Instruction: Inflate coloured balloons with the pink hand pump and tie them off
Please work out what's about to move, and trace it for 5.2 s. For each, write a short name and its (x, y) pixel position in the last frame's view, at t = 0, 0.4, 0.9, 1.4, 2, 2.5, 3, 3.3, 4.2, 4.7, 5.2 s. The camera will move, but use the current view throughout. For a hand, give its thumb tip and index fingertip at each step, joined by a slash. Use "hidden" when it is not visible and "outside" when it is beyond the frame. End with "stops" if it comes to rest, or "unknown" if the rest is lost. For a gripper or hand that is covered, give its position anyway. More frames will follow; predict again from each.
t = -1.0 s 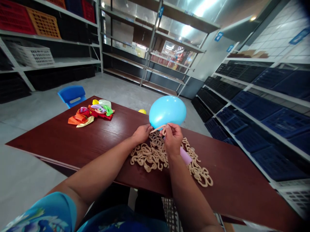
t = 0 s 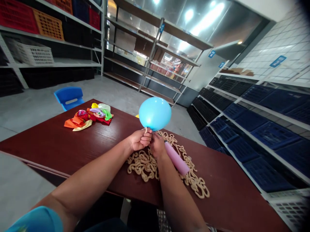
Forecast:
light blue balloon: (155, 113) (179, 121) (171, 119) (150, 115) (155, 117) (154, 116) (156, 114) (157, 117) (158, 115) (158, 109) (152, 111)
short beige string: (146, 130) (149, 133) (146, 133) (146, 131) (148, 134) (149, 135) (150, 134) (150, 135) (150, 136) (153, 137) (156, 138)
left hand: (151, 131)/(150, 132) (153, 135)/(152, 135) (149, 131)/(148, 135) (145, 128)/(144, 133) (147, 134)/(147, 137) (148, 133)/(148, 137) (149, 132)/(148, 136) (148, 131)/(147, 136) (149, 132)/(148, 136) (152, 133)/(151, 138) (158, 139)/(157, 141)
right hand: (152, 132)/(149, 132) (153, 133)/(148, 132) (150, 134)/(150, 136) (149, 135)/(147, 135) (150, 135)/(150, 135) (151, 135)/(151, 137) (153, 133)/(152, 136) (151, 133)/(152, 134) (151, 135)/(151, 136) (155, 132)/(155, 135) (160, 132)/(159, 134)

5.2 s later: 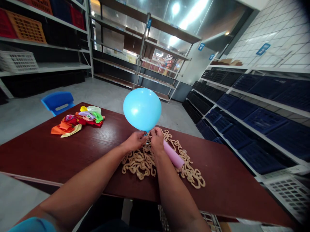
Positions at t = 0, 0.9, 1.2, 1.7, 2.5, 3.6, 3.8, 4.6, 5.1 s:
red printed balloon: (69, 119) (69, 119) (69, 119) (69, 119) (66, 121) (136, 129) (140, 132) (129, 127) (114, 125)
pink hand pump: (172, 154) (172, 154) (172, 154) (172, 154) (172, 154) (172, 154) (172, 154) (172, 154) (160, 145)
short beige string: (149, 135) (144, 132) (139, 128) hidden hidden hidden hidden hidden hidden
left hand: (150, 136)/(150, 138) (142, 134)/(144, 135) (137, 129)/(139, 130) unknown
right hand: (152, 129)/(152, 131) (149, 130)/(147, 131) (142, 135)/(141, 133) (140, 136)/(139, 135) (140, 137)/(139, 136) (141, 132)/(139, 130) (142, 131)/(140, 132) (135, 138)/(133, 134) (163, 149)/(169, 144)

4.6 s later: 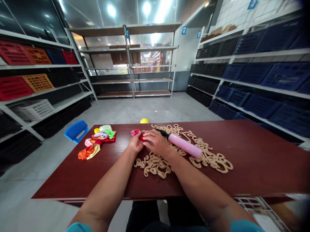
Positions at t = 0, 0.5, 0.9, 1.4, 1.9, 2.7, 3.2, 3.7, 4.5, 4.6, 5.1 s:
red printed balloon: (137, 134) (125, 136) (123, 138) (122, 138) (122, 141) (112, 142) (120, 127) (119, 115) (117, 91) (109, 85) (119, 93)
pink hand pump: (182, 144) (173, 141) (165, 146) (161, 148) (157, 146) (146, 139) (151, 135) (152, 131) (157, 128) (157, 128) (158, 131)
left hand: (142, 132)/(144, 132) (135, 130)/(134, 126) (133, 130)/(132, 126) (133, 129)/(132, 127) (135, 129)/(133, 128) (116, 126)/(122, 137) (124, 115)/(125, 124) unknown
right hand: (146, 142)/(143, 139) (176, 145)/(181, 138) (175, 153)/(173, 142) (170, 155)/(170, 144) (166, 153)/(164, 142) (155, 147)/(154, 132) (159, 143)/(159, 135) (159, 142)/(160, 132) (158, 140)/(161, 131) (158, 140)/(161, 130) (159, 141)/(161, 134)

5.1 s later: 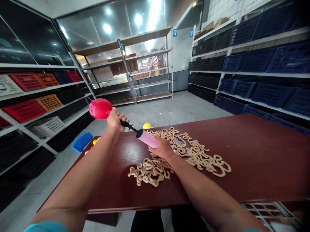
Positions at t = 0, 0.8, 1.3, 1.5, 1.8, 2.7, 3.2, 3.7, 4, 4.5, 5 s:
red printed balloon: (100, 109) (87, 107) (106, 117) (86, 110) (84, 111) (67, 107) (102, 116) (68, 104) (92, 117) (99, 112) (88, 113)
left hand: (117, 107)/(117, 117) (103, 104)/(102, 113) (120, 113)/(122, 123) (104, 107)/(104, 116) (102, 107)/(103, 116) (94, 103)/(94, 114) (119, 115)/(120, 124) (94, 102)/(94, 112) (109, 110)/(110, 120) (117, 111)/(117, 122) (108, 107)/(108, 117)

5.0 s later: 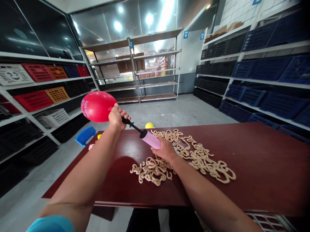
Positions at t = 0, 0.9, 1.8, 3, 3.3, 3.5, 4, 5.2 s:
red printed balloon: (98, 106) (91, 98) (82, 94) (90, 101) (111, 105) (114, 108) (92, 103) (101, 112)
left hand: (117, 102)/(117, 113) (113, 96)/(112, 108) (109, 95)/(109, 106) (114, 98)/(113, 109) (130, 108)/(130, 118) (131, 109)/(131, 119) (115, 104)/(116, 115) (120, 107)/(124, 117)
right hand: (154, 148)/(156, 141) (153, 147)/(156, 139) (153, 147)/(156, 138) (154, 148)/(156, 138) (154, 147)/(157, 139) (153, 147)/(156, 138) (156, 145)/(156, 138) (161, 141)/(162, 135)

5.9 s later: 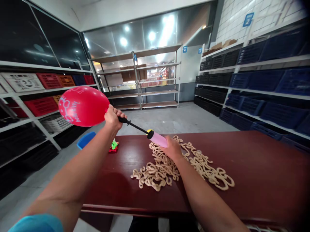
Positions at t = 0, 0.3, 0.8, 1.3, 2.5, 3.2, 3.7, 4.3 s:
red printed balloon: (84, 106) (104, 118) (114, 119) (89, 105) (98, 117) (94, 112) (91, 121) (109, 119)
left hand: (113, 105)/(115, 114) (122, 114)/(125, 123) (132, 117)/(135, 127) (114, 108)/(116, 118) (121, 115)/(124, 124) (120, 113)/(122, 123) (116, 113)/(118, 121) (127, 118)/(129, 126)

